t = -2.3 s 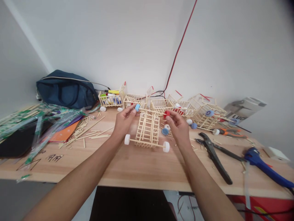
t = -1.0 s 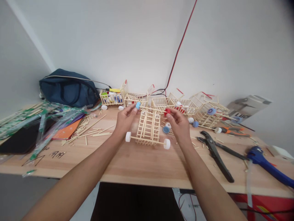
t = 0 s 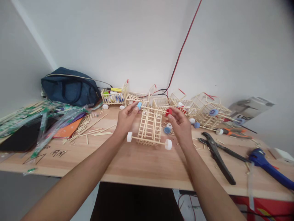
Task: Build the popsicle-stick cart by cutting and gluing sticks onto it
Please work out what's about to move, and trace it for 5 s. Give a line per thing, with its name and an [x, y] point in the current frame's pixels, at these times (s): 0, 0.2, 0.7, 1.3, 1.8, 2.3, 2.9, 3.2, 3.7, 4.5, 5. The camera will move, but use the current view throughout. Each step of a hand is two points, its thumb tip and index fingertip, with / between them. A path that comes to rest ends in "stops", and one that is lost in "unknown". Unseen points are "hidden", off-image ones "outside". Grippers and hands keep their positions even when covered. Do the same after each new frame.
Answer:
right hand: [168, 115]/[169, 108] [168, 115]/[170, 108] [168, 115]/[169, 109] [168, 114]/[169, 109] [169, 114]/[173, 113] stops

